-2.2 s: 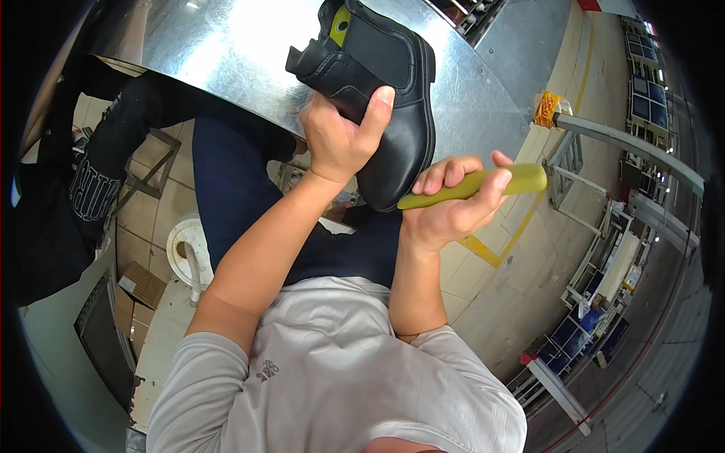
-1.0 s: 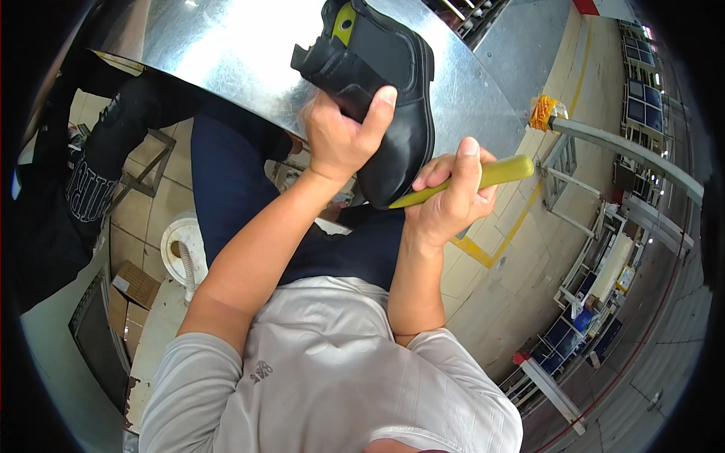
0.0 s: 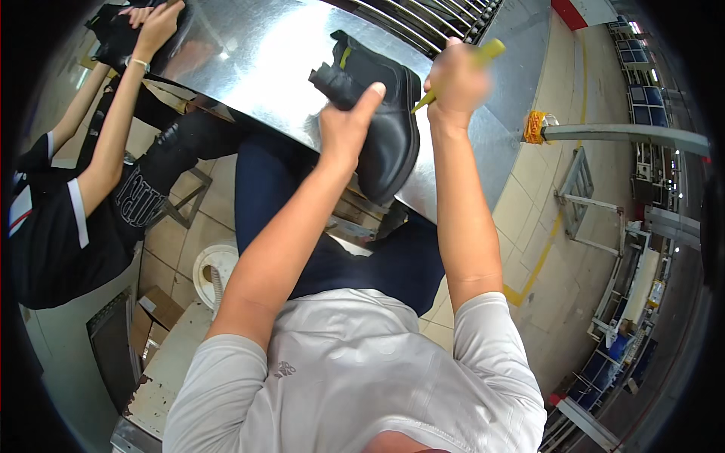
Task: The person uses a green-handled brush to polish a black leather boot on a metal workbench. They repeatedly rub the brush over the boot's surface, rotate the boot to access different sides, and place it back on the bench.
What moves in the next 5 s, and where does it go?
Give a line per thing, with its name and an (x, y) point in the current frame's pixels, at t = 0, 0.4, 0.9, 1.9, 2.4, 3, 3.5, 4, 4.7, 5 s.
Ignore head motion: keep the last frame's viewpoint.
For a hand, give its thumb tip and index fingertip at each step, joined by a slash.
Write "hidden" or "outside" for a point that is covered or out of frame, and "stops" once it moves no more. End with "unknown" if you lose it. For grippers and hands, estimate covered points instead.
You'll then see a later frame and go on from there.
green polishing tool: (459, 74) (449, 127) (380, 116) (347, 90) (496, 164) (473, 156) (461, 141) (465, 157) (451, 153) (421, 119)
black leather boot: (376, 113) (273, 156) (271, 177) (277, 184) (372, 169) (368, 176) (365, 178) (366, 180) (358, 177) (359, 173)
left hand: (379, 94)/(370, 93) (275, 178)/(262, 143) (281, 199)/(259, 156) (269, 204)/(257, 164) (356, 194)/(380, 177) (357, 205)/(376, 188) (359, 211)/(377, 193) (362, 213)/(378, 196) (366, 219)/(382, 201) (364, 219)/(384, 201)
right hand: (458, 46)/(456, 55) (449, 97)/(435, 85) (405, 82)/(374, 100) (337, 66)/(328, 88) (502, 141)/(481, 149) (461, 135)/(449, 145) (469, 118)/(443, 114) (459, 137)/(446, 145) (434, 134)/(429, 140) (398, 102)/(396, 117)

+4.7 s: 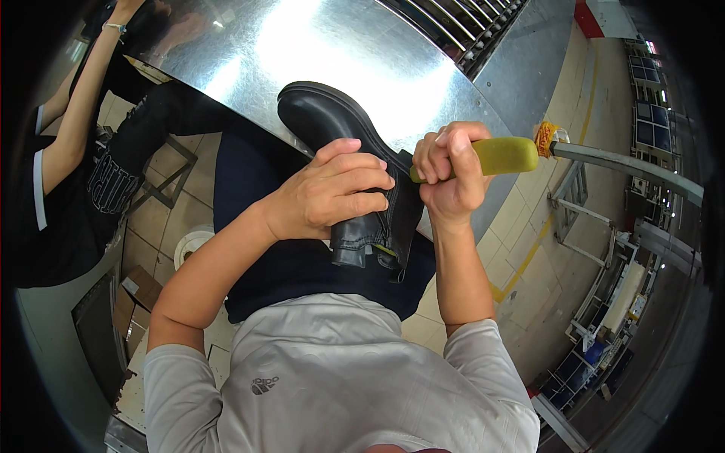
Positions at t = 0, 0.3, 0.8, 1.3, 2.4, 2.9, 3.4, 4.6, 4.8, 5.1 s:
green polishing tool: (473, 160) (442, 114) (399, 45) (279, 24) (482, 128) (486, 172) (489, 151) (468, 167) (467, 152) (462, 116)
black leather boot: (357, 172) (358, 167) (361, 153) (365, 156) (374, 160) (394, 151) (342, 80) (343, 124) (341, 120) (345, 127)
left hand: (362, 221)/(383, 205) (359, 220)/(385, 204) (370, 212)/(400, 196) (383, 208)/(402, 197) (362, 188)/(378, 161) (381, 171)/(387, 133) (357, 72)/(316, 43) (199, 102)/(283, 72) (202, 90)/(287, 65) (214, 87)/(294, 69)
right hand: (456, 135)/(448, 141) (417, 90)/(411, 107) (365, 20)/(366, 35) (254, 13)/(268, 30) (479, 100)/(459, 110) (513, 152)/(489, 156) (507, 125)/(490, 132) (485, 141)/(479, 141) (475, 122)/(469, 125) (455, 86)/(451, 93)

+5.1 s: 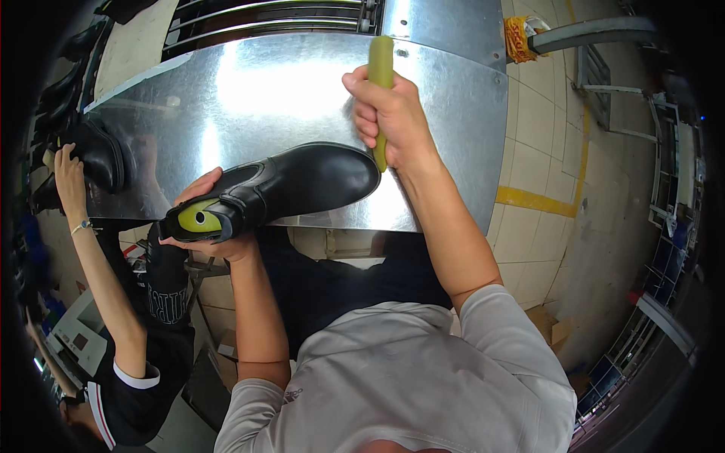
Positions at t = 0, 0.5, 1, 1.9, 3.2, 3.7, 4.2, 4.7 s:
green polishing tool: (381, 102) (385, 67) (406, 57) (402, 68) (382, 59) (278, 73) (277, 79) (278, 70)
black leather boot: (281, 190) (285, 188) (267, 278) outside hidden hidden hidden hidden
black leather boot: hidden (133, 5) (133, 5) (133, 5) (133, 5) (133, 5) (138, 14) (109, 81)
left hand: (164, 249)/(205, 182) (229, 228)/(214, 178) (276, 300)/(242, 286) outside (199, 134)/(185, 123) (129, 35)/(114, 51) (139, 1)/(112, 46) (95, 95)/(119, 60)
right hand: (346, 78)/(353, 84) (365, 32)/(366, 39) (401, 21)/(400, 40) (395, 22)/(395, 47) (369, 25)/(368, 39) (254, 63)/(257, 70) (249, 77)/(258, 71) (254, 56)/(260, 57)

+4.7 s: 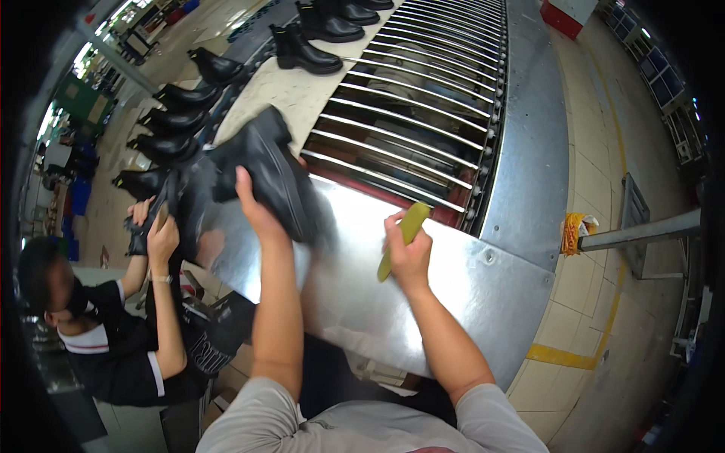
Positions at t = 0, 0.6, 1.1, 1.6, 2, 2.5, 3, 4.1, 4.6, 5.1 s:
green polishing tool: (402, 240) (481, 277) (444, 264) (427, 292) (421, 321) (427, 277) (416, 185) (429, 286) (432, 353) (447, 371)
black leather boot: (266, 170) (373, 325) (374, 322) (374, 320) (377, 320) (373, 321) (376, 319) (375, 323) (376, 320) (382, 320)
left hand: (246, 170)/(275, 150) (366, 313)/(371, 307) (375, 318)/(375, 308) (381, 321)/(380, 311) (384, 320)/(380, 307) (381, 320)/(373, 304) (383, 320)/(375, 303) (374, 313)/(372, 300) (380, 321)/(375, 307) (378, 310)/(367, 295)
right hand: (389, 222)/(390, 220) (494, 258)/(486, 238) (468, 228)/(440, 242) (423, 266)/(409, 275) (409, 305)/(401, 306) (410, 245)/(415, 239) (386, 176)/(399, 177) (423, 266)/(415, 271) (442, 348)/(427, 346) (464, 352)/(442, 358)

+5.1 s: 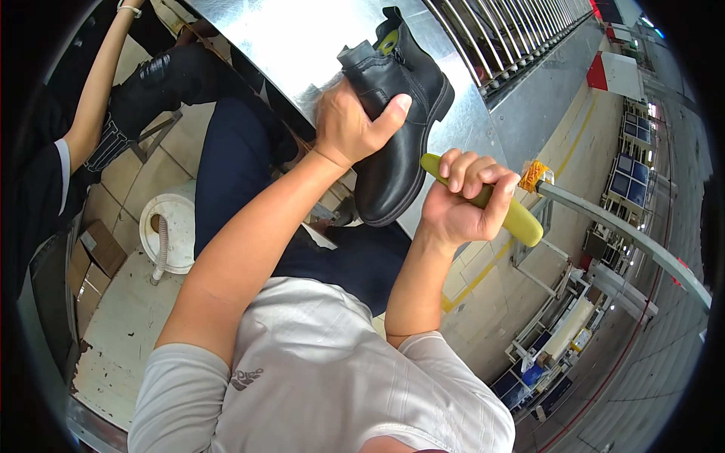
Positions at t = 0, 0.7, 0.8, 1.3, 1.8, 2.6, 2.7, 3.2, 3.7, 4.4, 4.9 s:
green polishing tool: (483, 198) (347, 286) (319, 290) (395, 277) (438, 165) (438, 146) (442, 179) (436, 148) (447, 178) (507, 266) (499, 242)
black leather boot: (397, 119) (395, 113) (396, 118) (383, 98) (285, 141) (293, 164) (293, 164) (304, 159) (307, 167) (393, 210) (394, 203)
left hand: (407, 103)/(391, 84) (406, 96)/(384, 75) (405, 96)/(389, 80) (379, 70)/(372, 63) (275, 178)/(259, 122) (290, 205)/(292, 143) (285, 201)/(291, 142) (287, 180)/(308, 160) (292, 183)/(313, 156) (370, 232)/(408, 247) (372, 234)/(415, 242)
right hand: (515, 182)/(486, 180) (303, 266)/(332, 259) (281, 268)/(301, 264) (373, 262)/(380, 243) (473, 138)/(440, 137) (472, 135)/(446, 131) (465, 152)/(439, 144) (472, 130)/(447, 129) (464, 156)/(438, 146) (525, 265)/(508, 253) (507, 230)/(487, 222)

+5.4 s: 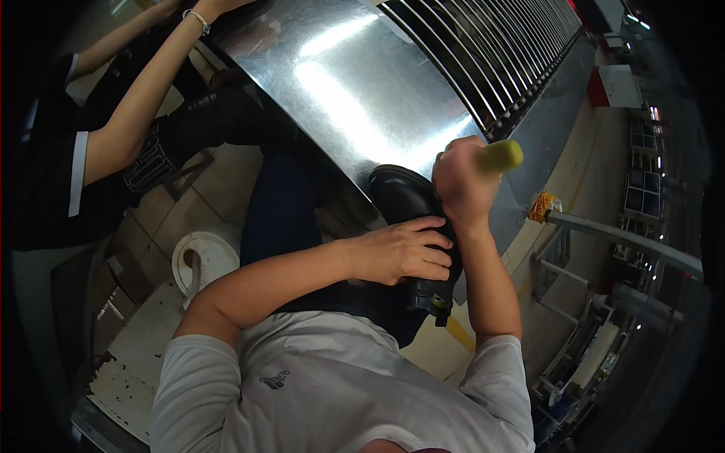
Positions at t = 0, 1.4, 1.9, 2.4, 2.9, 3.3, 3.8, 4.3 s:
green polishing tool: (481, 164) (456, 124) (432, 103) (460, 222) (442, 173) (475, 208) (482, 206) (477, 202)
black leather boot: (417, 232) (425, 223) (427, 226) (419, 235) (402, 156) (407, 153) (428, 177) (403, 163)
left hand: (407, 273)/(444, 276) (433, 276)/(456, 251) (434, 278)/(453, 255) (421, 225)/(432, 203) (451, 101)/(441, 97) (370, 151)/(374, 101) (436, 213)/(479, 174) (428, 194)/(452, 153)
right hand: (460, 152)/(450, 160) (430, 110)/(430, 126) (422, 83)/(412, 95) (447, 207)/(448, 207) (439, 166)/(453, 169) (493, 195)/(485, 185) (509, 204)/(492, 195) (488, 185)/(489, 190)

